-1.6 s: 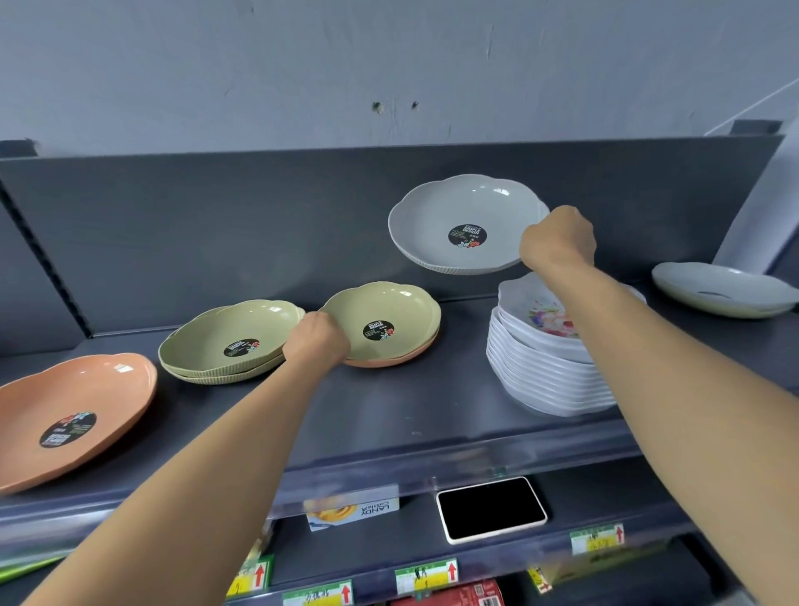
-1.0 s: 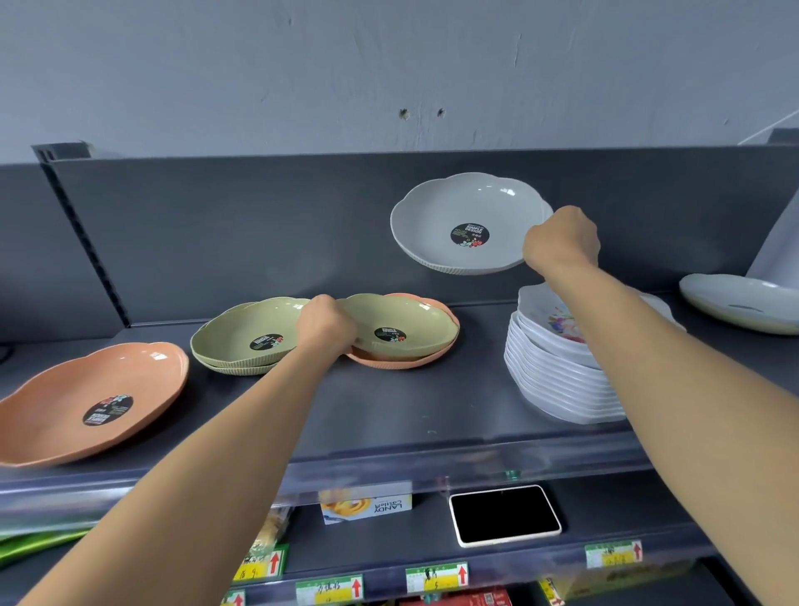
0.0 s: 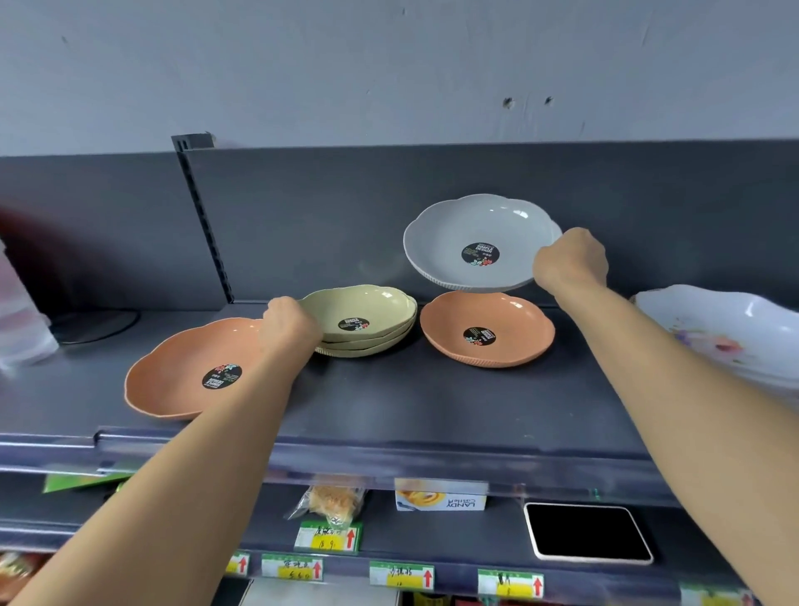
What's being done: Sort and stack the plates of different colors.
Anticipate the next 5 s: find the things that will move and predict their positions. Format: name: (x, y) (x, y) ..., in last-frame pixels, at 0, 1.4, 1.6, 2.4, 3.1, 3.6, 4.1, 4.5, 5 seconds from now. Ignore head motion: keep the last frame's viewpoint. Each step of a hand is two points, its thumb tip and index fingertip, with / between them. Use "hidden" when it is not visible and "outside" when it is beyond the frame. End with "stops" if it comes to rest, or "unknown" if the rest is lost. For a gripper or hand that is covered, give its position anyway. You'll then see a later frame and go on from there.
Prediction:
gray scalloped plate: (482, 242) outside outside outside stops
left hand: (300, 321)/(292, 320) outside outside outside/(793, 262) (652, 263)/(633, 264) (694, 249)/(679, 253) outside outside (735, 254)/(721, 259)
right hand: (559, 258)/(559, 255) outside outside outside outside outside outside outside (791, 323)/(793, 326)

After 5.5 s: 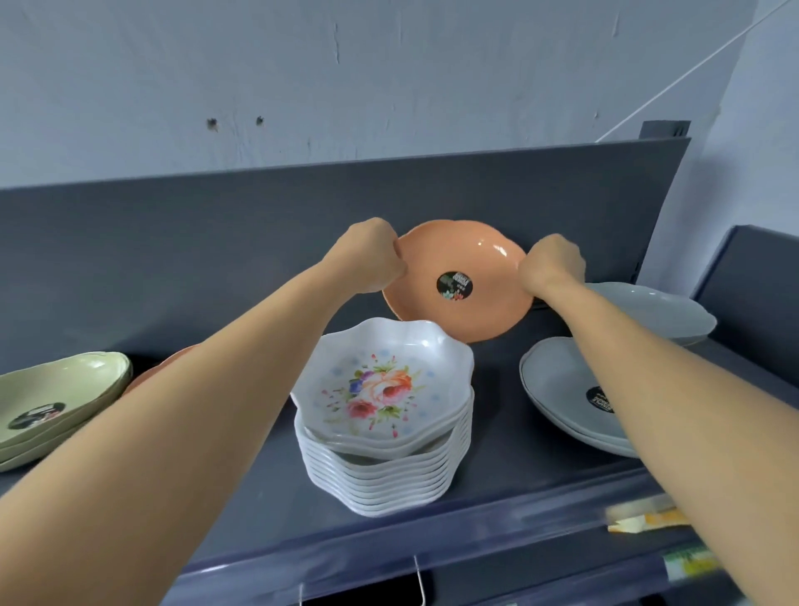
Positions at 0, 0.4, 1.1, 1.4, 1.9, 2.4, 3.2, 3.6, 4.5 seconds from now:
orange scalloped plate: (156, 370) (156, 370) (156, 370) (156, 370) (66, 474) (65, 435) outside outside hidden
orange scalloped plate: (457, 280) (278, 247) (64, 410) (69, 417) (76, 420) (55, 379) outside outside hidden
left hand: (390, 263)/(388, 267) (272, 259)/(260, 267) (93, 381)/(105, 383) (100, 399)/(102, 402) (113, 421)/(95, 435) (64, 376)/(70, 385) outside outside (346, 255)/(349, 257)
right hand: (543, 265)/(535, 266) (460, 222)/(449, 226) (274, 340)/(284, 339) (283, 348)/(288, 345) (279, 371)/(277, 379) (267, 309)/(273, 304) outside outside (443, 272)/(470, 263)

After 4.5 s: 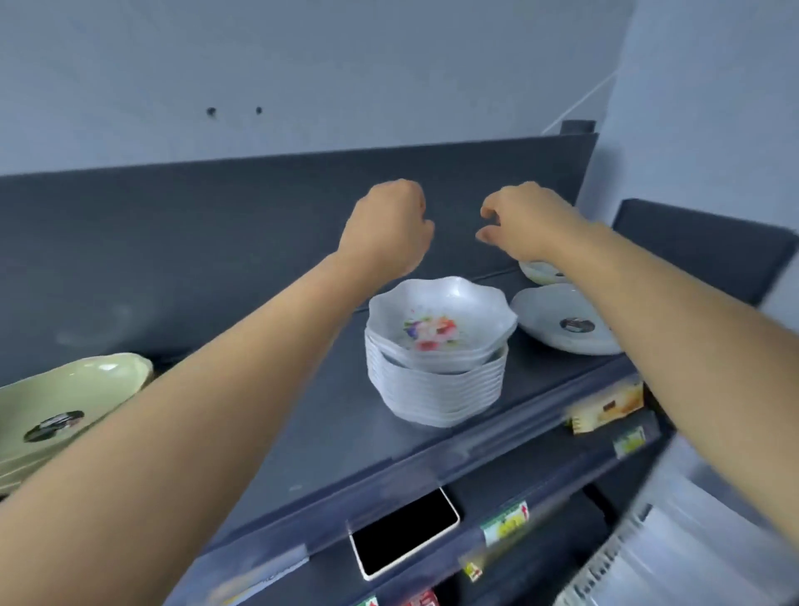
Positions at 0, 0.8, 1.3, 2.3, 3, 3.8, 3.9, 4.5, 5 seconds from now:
gray scalloped plate: (539, 269) (539, 269) (556, 274) (580, 308) (597, 309) stops
green scalloped plate: hidden (607, 259) (607, 259) (607, 259) (593, 256) (593, 214) (584, 204) (282, 204) outside
left hand: (418, 218)/(415, 221) (551, 236)/(553, 234) (542, 254)/(540, 250) (538, 247)/(534, 249) (540, 256)/(531, 259) (538, 233)/(526, 235) (525, 222)/(512, 226) (199, 253)/(186, 246) outside
right hand: (479, 230)/(493, 224) (627, 255)/(645, 260) (632, 267)/(624, 267) (668, 297)/(669, 302) (627, 272)/(643, 276) (640, 227)/(630, 228) (633, 216)/(626, 217) (378, 198)/(368, 200) (146, 305)/(140, 305)

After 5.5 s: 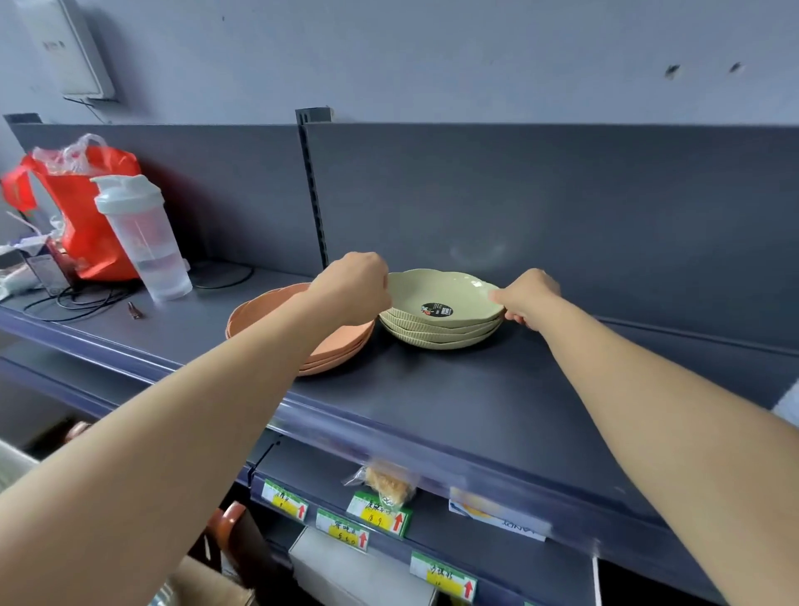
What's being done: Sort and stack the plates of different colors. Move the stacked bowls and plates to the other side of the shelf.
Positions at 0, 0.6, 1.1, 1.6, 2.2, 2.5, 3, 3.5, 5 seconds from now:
green scalloped plate: (439, 330) (443, 331) (498, 366) (528, 392) hidden hidden hidden hidden hidden
pair of stacked green scalloped plates: (439, 341) (443, 342) (498, 378) (532, 404) stops
green scalloped plate: (441, 300) (444, 300) (502, 327) (553, 352) stops
stack of white floral bowls: (789, 406) (789, 406) (789, 406) (789, 406) (789, 406) outside outside outside hidden
left hand: (379, 293)/(376, 293) (386, 310)/(377, 309) (424, 309)/(408, 323) (536, 315)/(519, 326) outside outside outside outside/(794, 406) unknown
right hand: (501, 299)/(508, 308) (501, 316)/(493, 315) (583, 344)/(567, 345) (651, 325)/(676, 347) outside outside outside outside unknown

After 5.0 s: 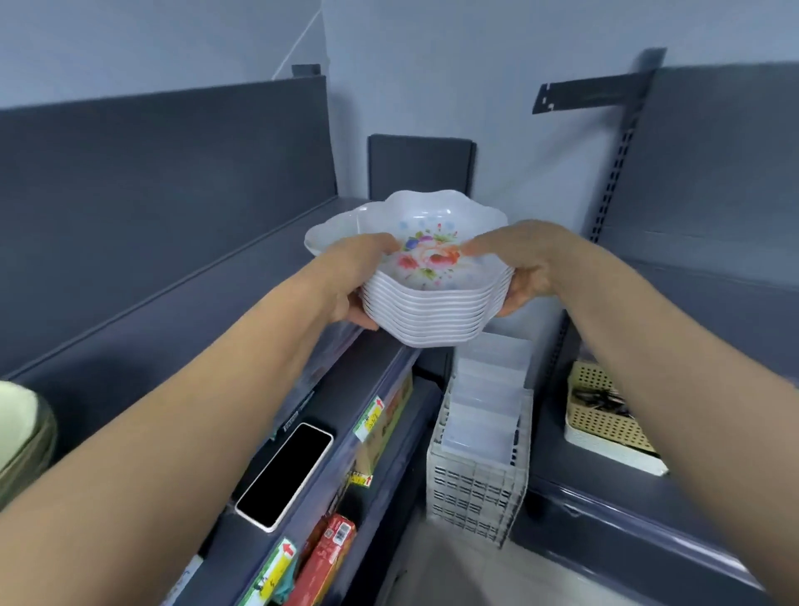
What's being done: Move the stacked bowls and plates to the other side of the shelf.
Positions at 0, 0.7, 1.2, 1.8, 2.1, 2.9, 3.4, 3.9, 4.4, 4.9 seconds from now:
stack of white floral bowls: (432, 269) outside outside outside outside outside outside outside outside hidden
left hand: (399, 247)/(401, 261) outside outside outside outside outside outside outside outside outside
right hand: (458, 256)/(466, 264) outside outside outside outside outside outside outside outside outside

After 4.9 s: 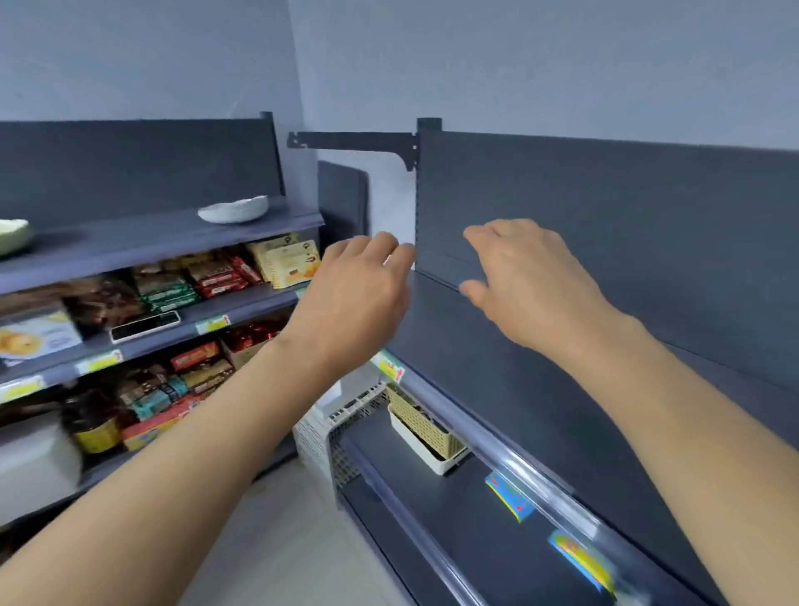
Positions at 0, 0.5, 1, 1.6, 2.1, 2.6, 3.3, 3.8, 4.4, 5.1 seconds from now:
gray scalloped plate: hidden hidden hidden hidden (217, 209) (230, 221) (223, 224) (198, 227) (153, 224) (91, 228)
gray scalloped plate: hidden hidden hidden hidden (216, 205) (230, 218) (222, 221) (197, 224) (152, 221) (90, 226)
gray scalloped plate: (233, 209) (233, 209) (233, 209) (233, 209) (233, 209) (233, 207) (225, 208) (199, 209) (145, 206) (84, 205)
left hand: (394, 288)/(389, 279) (146, 247)/(147, 241) (147, 211)/(143, 204) (149, 202)/(149, 199) (186, 195)/(187, 191) (199, 205)/(194, 207) (188, 213)/(193, 212) (159, 212)/(166, 214) (104, 206)/(100, 212) outside
right hand: (459, 270)/(471, 248) (194, 237)/(205, 221) (186, 198)/(195, 191) (197, 188)/(205, 180) (240, 189)/(250, 192) (268, 197)/(262, 197) (261, 206)/(254, 207) (234, 205)/(228, 209) (187, 205)/(179, 207) (121, 207)/(130, 206)

